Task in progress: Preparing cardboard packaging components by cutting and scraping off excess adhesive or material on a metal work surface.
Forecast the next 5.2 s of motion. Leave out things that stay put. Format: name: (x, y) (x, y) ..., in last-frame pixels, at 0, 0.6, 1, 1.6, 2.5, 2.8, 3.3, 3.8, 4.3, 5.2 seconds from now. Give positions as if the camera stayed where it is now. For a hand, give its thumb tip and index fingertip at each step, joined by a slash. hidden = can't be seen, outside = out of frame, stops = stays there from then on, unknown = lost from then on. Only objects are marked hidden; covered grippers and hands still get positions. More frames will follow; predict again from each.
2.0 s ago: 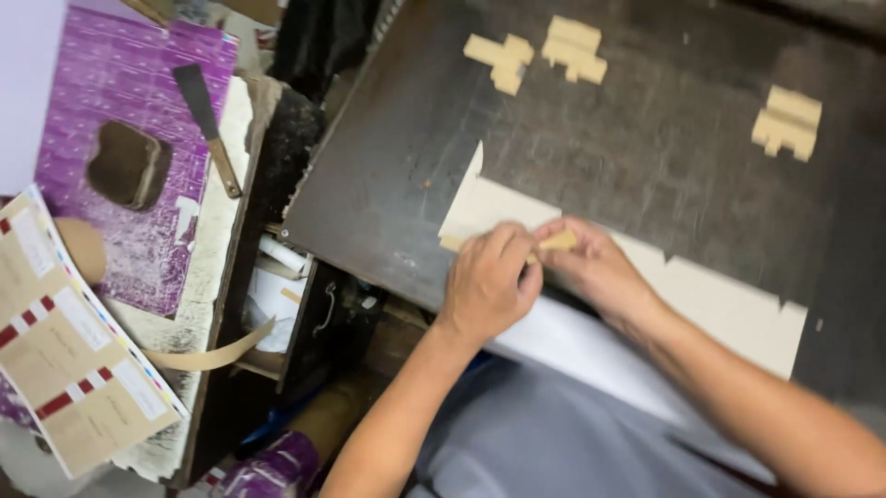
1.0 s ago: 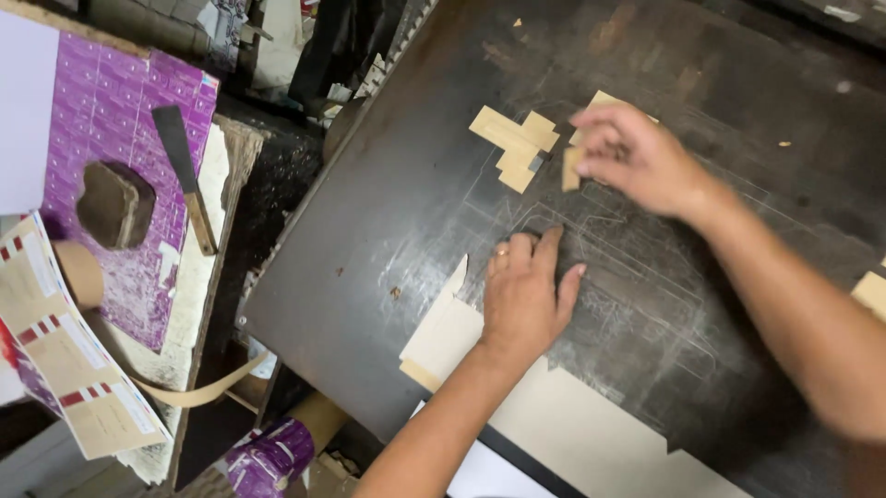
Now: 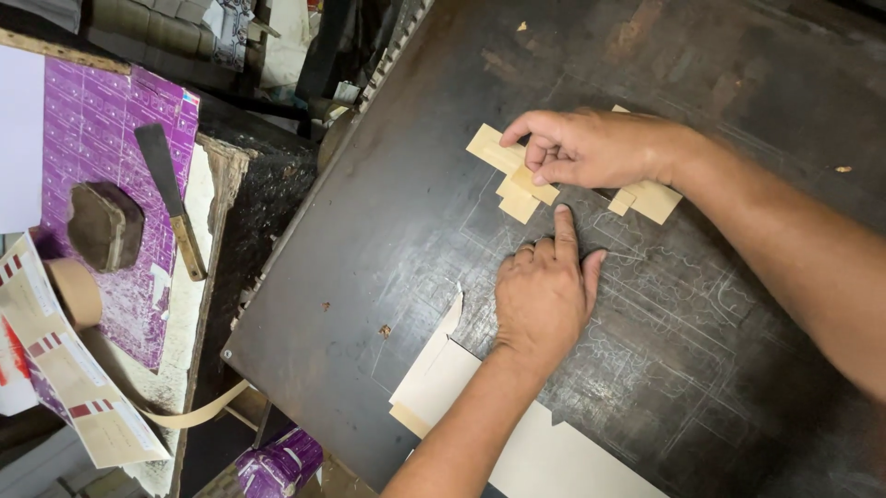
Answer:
metal scraper with wooden handle: (172, 202) (172, 202) (172, 202) (172, 202) (172, 202) (172, 202) (172, 202) (188, 186) (404, 351) (691, 250)
small piece of tan tape: (536, 185) (538, 185) (536, 187) (534, 190) (556, 186) (565, 183) (570, 172) stops
left hand: (602, 256)/(559, 211) (602, 248)/(549, 202) (603, 247)/(546, 202) (602, 251)/(540, 199) (608, 246)/(554, 193) (613, 246)/(560, 190) (627, 247)/(572, 194) (224, 230)/(189, 235) (369, 354)/(373, 354) (520, 173)/(519, 165)
right hand: (536, 179)/(510, 145) (536, 177)/(510, 147) (535, 179)/(510, 149) (535, 184)/(508, 155) (710, 246)/(675, 166) (766, 322)/(735, 238) unknown

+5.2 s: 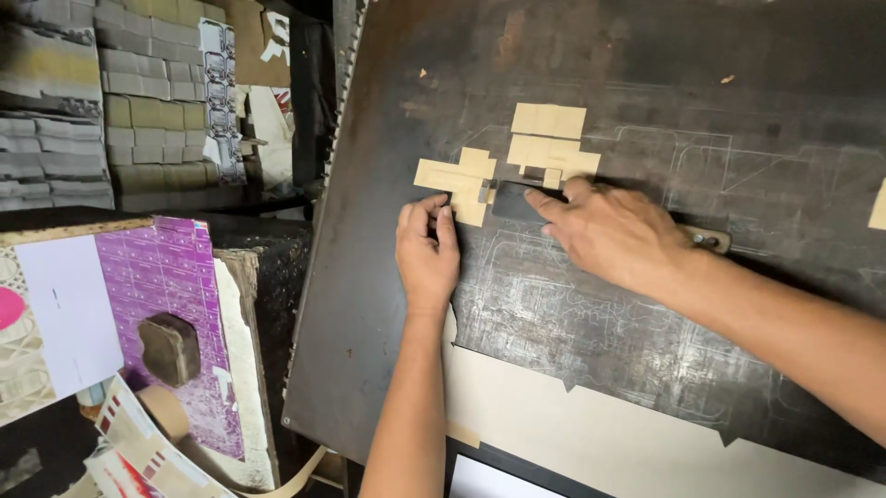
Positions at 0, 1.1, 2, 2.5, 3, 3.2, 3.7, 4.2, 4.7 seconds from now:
metal scraper with wooden handle: (609, 221) (609, 209) (608, 207) (610, 200) (609, 204) (608, 209) (601, 200) (605, 196) (609, 189)
left hand: (445, 210)/(445, 203) (445, 204)/(446, 198) (447, 202)/(449, 197) (446, 203)/(448, 197) (447, 201)/(448, 196) (448, 199)/(448, 194) (499, 197)/(467, 178) (476, 176)/(461, 185) (474, 177)/(460, 187)
right hand: (555, 232)/(535, 196) (538, 222)/(527, 191) (535, 221)/(528, 194) (532, 214)/(529, 190) (533, 216)/(527, 188) (532, 220)/(528, 193) (527, 216)/(522, 189) (528, 213)/(526, 189) (531, 209)/(525, 184)

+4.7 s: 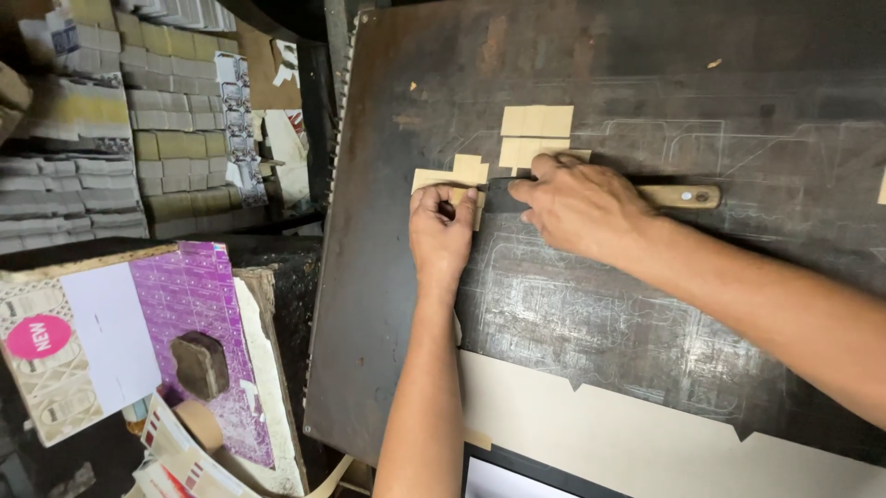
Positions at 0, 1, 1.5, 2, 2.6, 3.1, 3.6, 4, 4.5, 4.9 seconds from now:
metal scraper with wooden handle: (602, 195) (602, 201) (606, 199) (607, 205) (625, 207) stops
left hand: (471, 191)/(458, 202) (470, 190)/(459, 202) (470, 191)/(460, 202) (477, 192)/(456, 201) (475, 192)/(456, 202) (467, 195)/(456, 205) (467, 198)/(436, 186) (469, 200)/(437, 185) (470, 204)/(439, 185) (469, 209)/(440, 190)
right hand: (528, 220)/(521, 195) (526, 224)/(521, 195) (528, 223)/(524, 195) (534, 226)/(531, 197) (553, 225)/(550, 178) stops

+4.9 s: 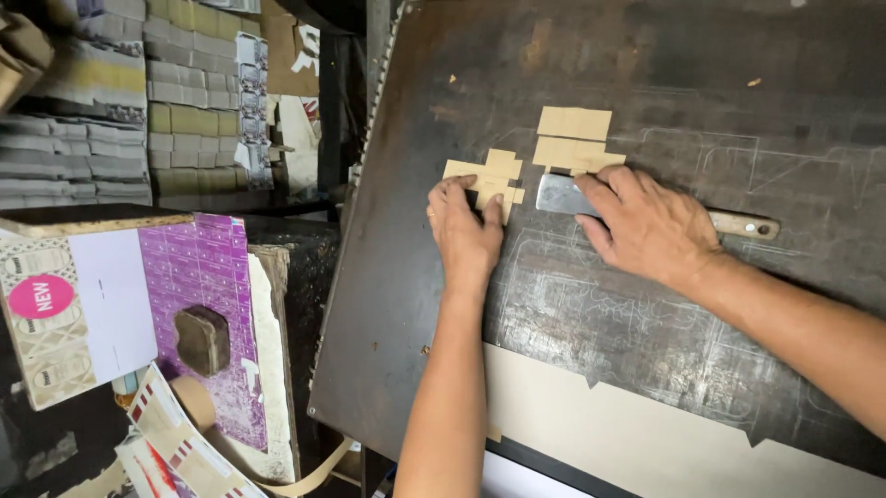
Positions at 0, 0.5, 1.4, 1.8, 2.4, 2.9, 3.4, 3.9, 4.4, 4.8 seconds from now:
metal scraper with wooden handle: (656, 212) (658, 213) (658, 212) (659, 212) (664, 213) (664, 202) (671, 211) (658, 215) (662, 210) (587, 322)
left hand: (498, 196)/(472, 175) (498, 195)/(468, 174) (491, 188)/(470, 168) (483, 187)/(468, 171) (494, 185)/(474, 172) (508, 191)/(504, 189) (521, 199)/(508, 186) (522, 217)/(520, 191) (538, 267)/(517, 248) outside
right hand: (584, 223)/(586, 177) (583, 224)/(585, 179) (585, 224)/(586, 179) (588, 225)/(589, 180) (589, 226)/(591, 179) (590, 223)/(594, 178) (594, 227)/(595, 182) (588, 227)/(590, 180) (590, 230)/(594, 188) (601, 271)/(619, 233)

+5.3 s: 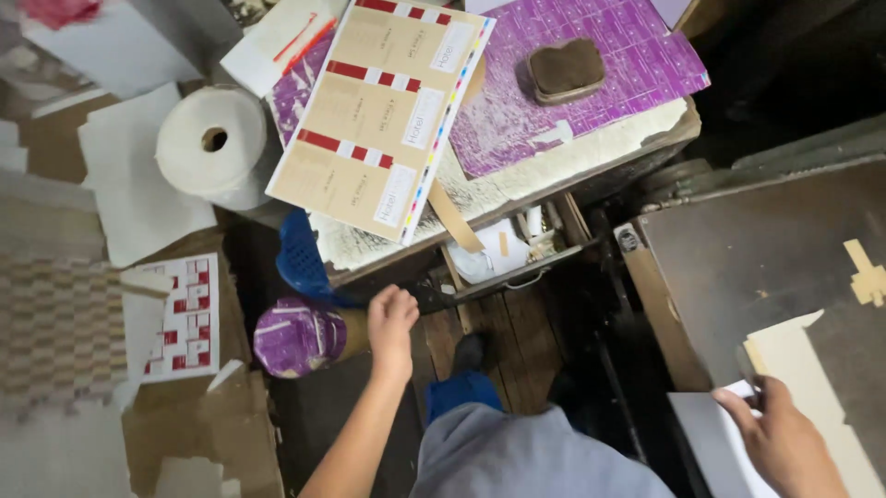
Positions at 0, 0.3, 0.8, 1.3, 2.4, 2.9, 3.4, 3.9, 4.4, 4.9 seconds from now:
metal scraper with wooden handle: (755, 401) (616, 365) (549, 263) hidden (568, 171) stops
long notched grey cardboard strip: (828, 422) (828, 422) (828, 422) (828, 422) (828, 422) outside outside outside outside outside
left hand: (405, 300)/(405, 293) (389, 264)/(404, 265) (374, 247)/(378, 249) (370, 259)/(381, 258) (455, 291)/(457, 282) outside outside outside outside outside
right hand: (726, 402)/(764, 403) (603, 348)/(612, 330) (510, 270)/(510, 242) (529, 244)/(523, 210) outside outside outside outside outside outside

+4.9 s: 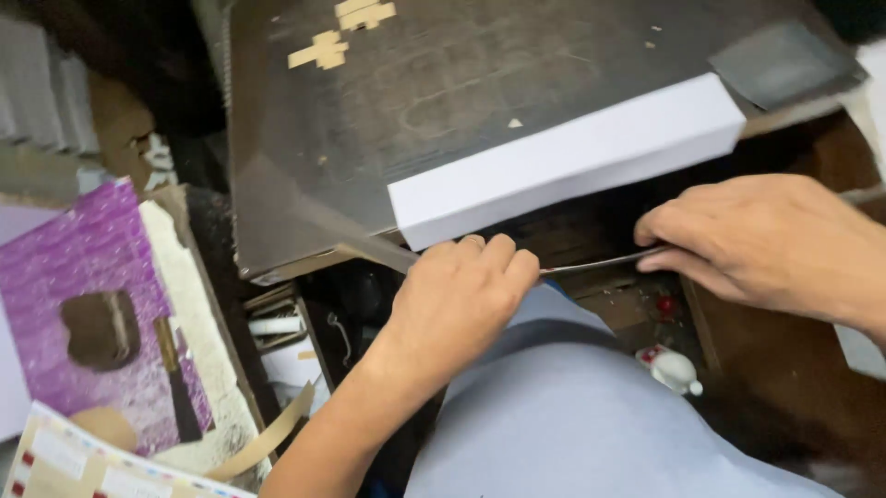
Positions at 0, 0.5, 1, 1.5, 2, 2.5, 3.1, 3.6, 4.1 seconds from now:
long notched grey cardboard strip: (561, 268) (670, 233) (660, 295) (546, 221) (568, 212) (605, 193) (648, 171) (815, 67) hidden
tiny triangular cardboard scrap: (515, 123) (515, 123) (515, 123) (515, 123) (515, 123) (515, 123) (515, 123) (546, 141) (528, 120)
left hand: (506, 278)/(504, 280) (702, 223)/(678, 228) (714, 285)/(703, 280) (613, 224)/(621, 222) (686, 180)/(660, 164) (718, 157)/(718, 132) (704, 95)/(692, 106) (555, 141)/(534, 135) (533, 120)/(521, 118)
right hand: (661, 268)/(657, 241) (858, 349)/(884, 326) (730, 297)/(773, 271) outside (710, 192)/(708, 163) (814, 133)/(823, 134) (794, 34)/(785, 43) outside unknown

